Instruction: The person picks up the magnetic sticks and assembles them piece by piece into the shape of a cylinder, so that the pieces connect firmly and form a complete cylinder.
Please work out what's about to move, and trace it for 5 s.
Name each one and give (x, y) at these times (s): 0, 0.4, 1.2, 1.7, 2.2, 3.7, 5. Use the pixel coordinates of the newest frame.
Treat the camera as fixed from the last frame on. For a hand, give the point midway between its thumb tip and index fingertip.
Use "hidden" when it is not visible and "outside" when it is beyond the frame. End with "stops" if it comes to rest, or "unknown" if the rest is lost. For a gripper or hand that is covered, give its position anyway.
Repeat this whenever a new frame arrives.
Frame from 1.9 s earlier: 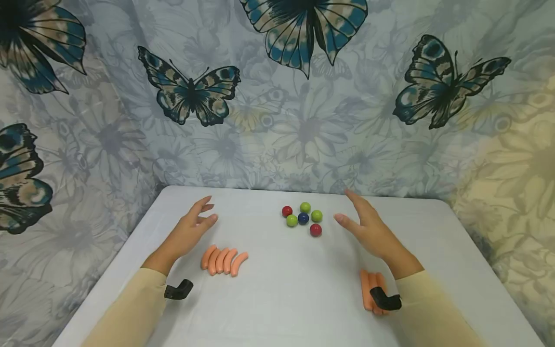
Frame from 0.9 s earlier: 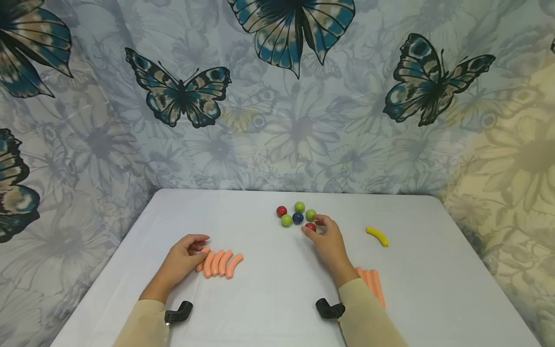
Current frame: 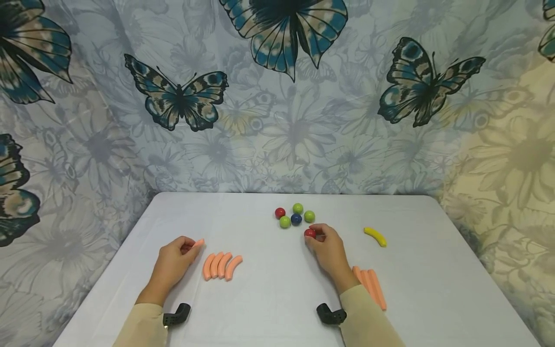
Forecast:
red magnetic ball: (310, 234) (306, 240) (303, 257) (302, 261) (300, 264) (306, 262) (307, 262)
curved peach magnetic stick: (196, 247) (208, 239) (262, 254) (278, 263) (283, 263) (289, 259) (289, 259)
left hand: (206, 246) (220, 237) (275, 257) (292, 264) (292, 265) (263, 190) (280, 211)
right hand: (315, 233) (311, 239) (306, 258) (305, 261) (304, 264) (309, 263) (309, 263)

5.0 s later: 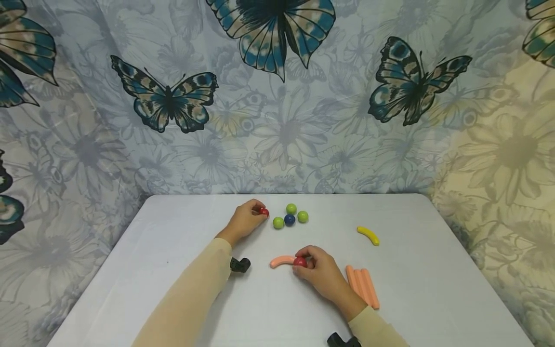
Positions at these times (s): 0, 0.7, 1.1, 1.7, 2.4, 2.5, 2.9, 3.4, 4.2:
red magnetic ball: (300, 263) (302, 262) (304, 259) (297, 272) (298, 284) stops
red magnetic ball: (264, 213) (256, 233) (267, 252) (269, 252) (282, 252) stops
curved peach magnetic stick: (282, 260) (286, 253) (291, 250) (287, 255) (296, 263) stops
left hand: (273, 212) (269, 234) (277, 252) (279, 253) (283, 251) (279, 247) (247, 222) (204, 227) (211, 255)

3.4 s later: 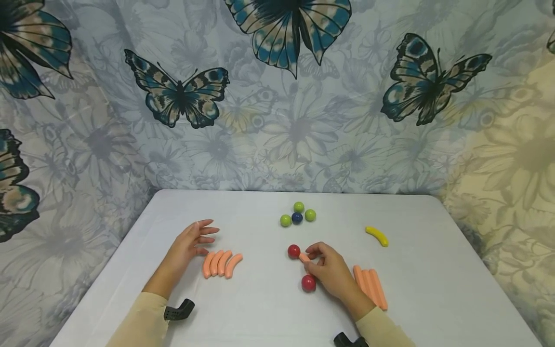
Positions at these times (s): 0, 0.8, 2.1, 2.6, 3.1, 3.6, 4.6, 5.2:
red magnetic ball: (294, 252) (295, 252) hidden (294, 252) (294, 251) (293, 252) (300, 251) (307, 251)
curved peach magnetic stick: (207, 264) (207, 264) (214, 242) (244, 248) (269, 253) (278, 252) (284, 249) (290, 246)
left hand: (212, 223) (218, 251) (229, 241) (259, 249) (285, 253) (289, 254) (283, 241) (242, 227)

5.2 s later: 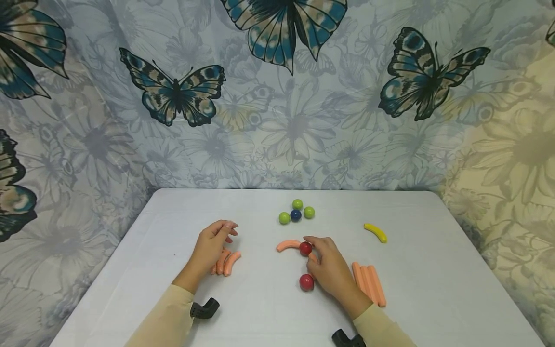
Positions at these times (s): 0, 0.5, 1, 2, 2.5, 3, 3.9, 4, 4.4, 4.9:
red magnetic ball: (307, 282) (297, 282) (297, 282) (297, 281) (297, 281) (296, 281) (296, 285) (296, 284) stops
green magnetic ball: (284, 218) (284, 218) (284, 218) (285, 217) (278, 224) (279, 245) (281, 244) (282, 244) (284, 242) (284, 240)
curved peach magnetic stick: (288, 244) (299, 241) (299, 242) (299, 241) (299, 241) (299, 241) (296, 243) (297, 242) stops
left hand: (241, 225) (230, 223) (265, 207) (295, 217) (290, 223) (289, 243) (289, 239) (287, 235) (268, 221) (230, 215)

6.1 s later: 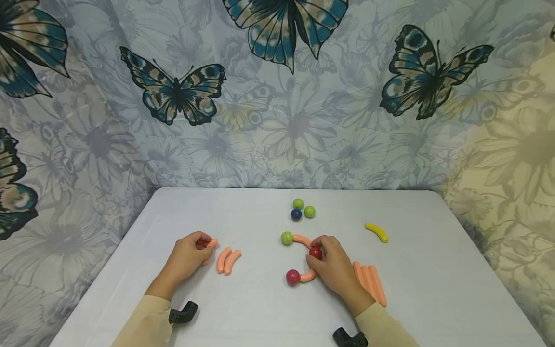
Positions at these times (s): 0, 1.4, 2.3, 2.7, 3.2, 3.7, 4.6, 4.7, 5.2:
red magnetic ball: (293, 278) (289, 275) (285, 271) (284, 272) (284, 273) (283, 271) (271, 260) stops
red magnetic ball: (316, 253) (314, 254) (315, 255) (313, 256) (313, 256) (313, 256) (305, 267) stops
curved peach magnetic stick: (310, 275) (309, 272) (302, 273) (301, 274) (301, 274) (302, 274) (286, 274) stops
curved peach magnetic stick: (209, 251) (273, 253) (278, 255) (277, 255) (277, 255) (275, 256) (277, 245) stops
left hand: (221, 245) (284, 248) (286, 251) (285, 251) (285, 252) (296, 266) (281, 260) stops
right hand: (317, 253) (306, 262) (307, 258) (310, 254) (309, 254) (311, 250) (374, 240) (382, 242) (383, 259)

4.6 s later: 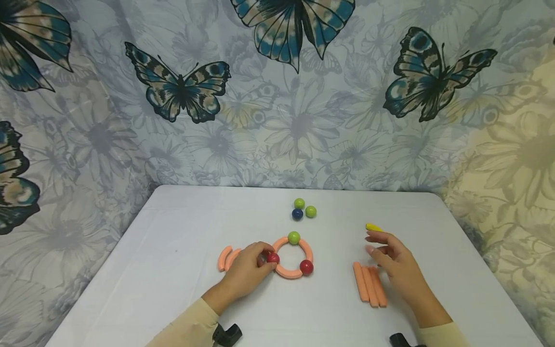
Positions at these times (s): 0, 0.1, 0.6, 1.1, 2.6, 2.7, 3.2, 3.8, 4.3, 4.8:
straight peach magnetic stick: (379, 286) (379, 286) (379, 286) (387, 285) (319, 233) (313, 230) (296, 219) stops
right hand: (376, 240) (384, 242) (384, 260) (385, 268) (326, 227) (321, 225) (303, 213) (302, 215) (313, 212) (343, 221)

